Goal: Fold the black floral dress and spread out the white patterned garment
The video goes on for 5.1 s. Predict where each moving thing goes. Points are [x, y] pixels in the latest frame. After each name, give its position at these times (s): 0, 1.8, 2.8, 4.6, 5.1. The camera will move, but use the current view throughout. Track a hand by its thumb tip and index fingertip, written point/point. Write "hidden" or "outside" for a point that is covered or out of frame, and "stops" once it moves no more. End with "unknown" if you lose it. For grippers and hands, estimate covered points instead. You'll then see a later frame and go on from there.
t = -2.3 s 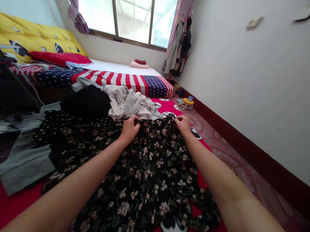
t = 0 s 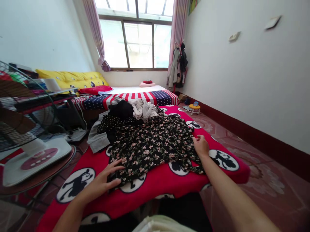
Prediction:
black floral dress: [153, 145] [158, 155] [152, 155] hidden [156, 146]
left hand: [121, 181]/[125, 168] [102, 208]/[105, 203] [121, 126]/[121, 126] [145, 131]/[145, 127] [148, 135]/[146, 131]
right hand: [194, 137]/[197, 135] [213, 154]/[211, 153] [146, 125]/[145, 124] unknown

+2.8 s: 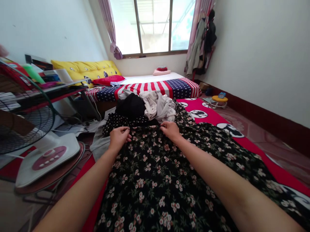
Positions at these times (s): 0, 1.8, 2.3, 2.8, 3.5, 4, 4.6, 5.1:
black floral dress: [170, 173] hidden [174, 157] [174, 159] [167, 166] stops
left hand: [130, 129]/[130, 128] [160, 138]/[160, 131] [163, 143]/[161, 136] [164, 142]/[161, 134] [163, 141]/[158, 133] [153, 141]/[154, 132] [119, 146]/[126, 140] [126, 148]/[130, 143]

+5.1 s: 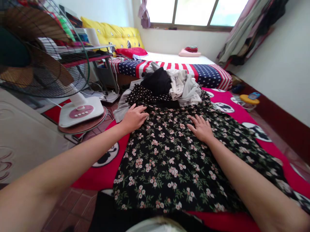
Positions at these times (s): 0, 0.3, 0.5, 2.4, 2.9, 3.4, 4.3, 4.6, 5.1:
black floral dress: [182, 150] [182, 150] [182, 150] [177, 146] [181, 139] [178, 130] [181, 132] [179, 131] [187, 132]
left hand: [147, 120]/[151, 116] [154, 140]/[157, 129] [148, 135]/[151, 126] [143, 199]/[150, 197] unknown
right hand: [188, 125]/[190, 117] [189, 127]/[191, 119] [226, 147]/[222, 139] outside/[285, 220] outside/[306, 206] [258, 157]/[257, 158] [249, 139]/[248, 135] [238, 143]/[243, 133] [251, 142]/[250, 142]

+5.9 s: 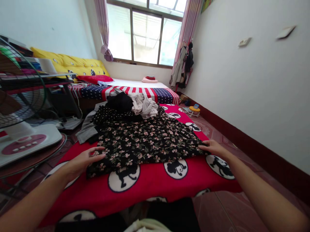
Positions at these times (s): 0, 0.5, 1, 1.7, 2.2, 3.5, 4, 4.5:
left hand: [106, 153]/[106, 148] [109, 152]/[107, 151] [108, 143]/[103, 135] [105, 152]/[104, 145] unknown
right hand: [198, 149]/[201, 151] [174, 140]/[178, 131] [180, 128]/[181, 126] [173, 156]/[168, 151] [165, 158]/[163, 161] [139, 160]/[137, 148] [180, 149]/[178, 141] [205, 146]/[205, 150]

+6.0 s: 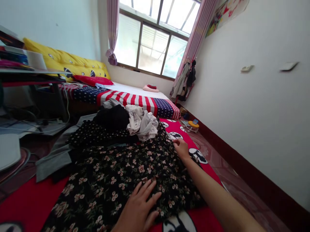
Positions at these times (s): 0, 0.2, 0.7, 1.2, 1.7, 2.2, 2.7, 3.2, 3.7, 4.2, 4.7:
black floral dress: [136, 177] [134, 173] [134, 173] [134, 173] [131, 180] [138, 188] [145, 183] [144, 179] [147, 182] [143, 182] [147, 181]
left hand: [155, 212]/[162, 194] [155, 208]/[161, 194] [155, 211]/[162, 193] [155, 210]/[162, 194] [150, 197]/[155, 179] [153, 163]/[147, 145] [141, 146]/[139, 145] [103, 147]/[104, 146] [138, 168]/[143, 164] [159, 156]/[162, 154] [151, 162]/[151, 156]
right hand: [175, 143]/[173, 142] [164, 134]/[163, 132] unknown

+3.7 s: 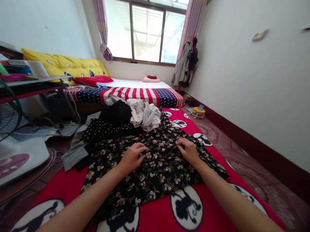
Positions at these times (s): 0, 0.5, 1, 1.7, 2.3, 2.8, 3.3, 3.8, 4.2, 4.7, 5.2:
black floral dress: [153, 164] [151, 163] [153, 162] [152, 163] [146, 166] [148, 166] [148, 165] [148, 163] stops
left hand: [144, 154]/[149, 150] [163, 143]/[166, 141] [156, 148]/[156, 144] [133, 140]/[136, 139] [134, 142]/[123, 146] [117, 154]/[109, 152] [117, 142]/[113, 144] [103, 164]/[106, 163] [90, 192]/[95, 196] [113, 192]/[108, 188] [108, 186]/[102, 185]
right hand: [179, 145]/[177, 146] [178, 144]/[177, 145] [179, 143]/[180, 145] [183, 144]/[183, 145] [179, 151]/[180, 147] [183, 147]/[184, 145] [186, 150]/[186, 148] [198, 160]/[196, 159] [204, 171]/[200, 172] [158, 166]/[153, 161] [157, 159]/[158, 158]

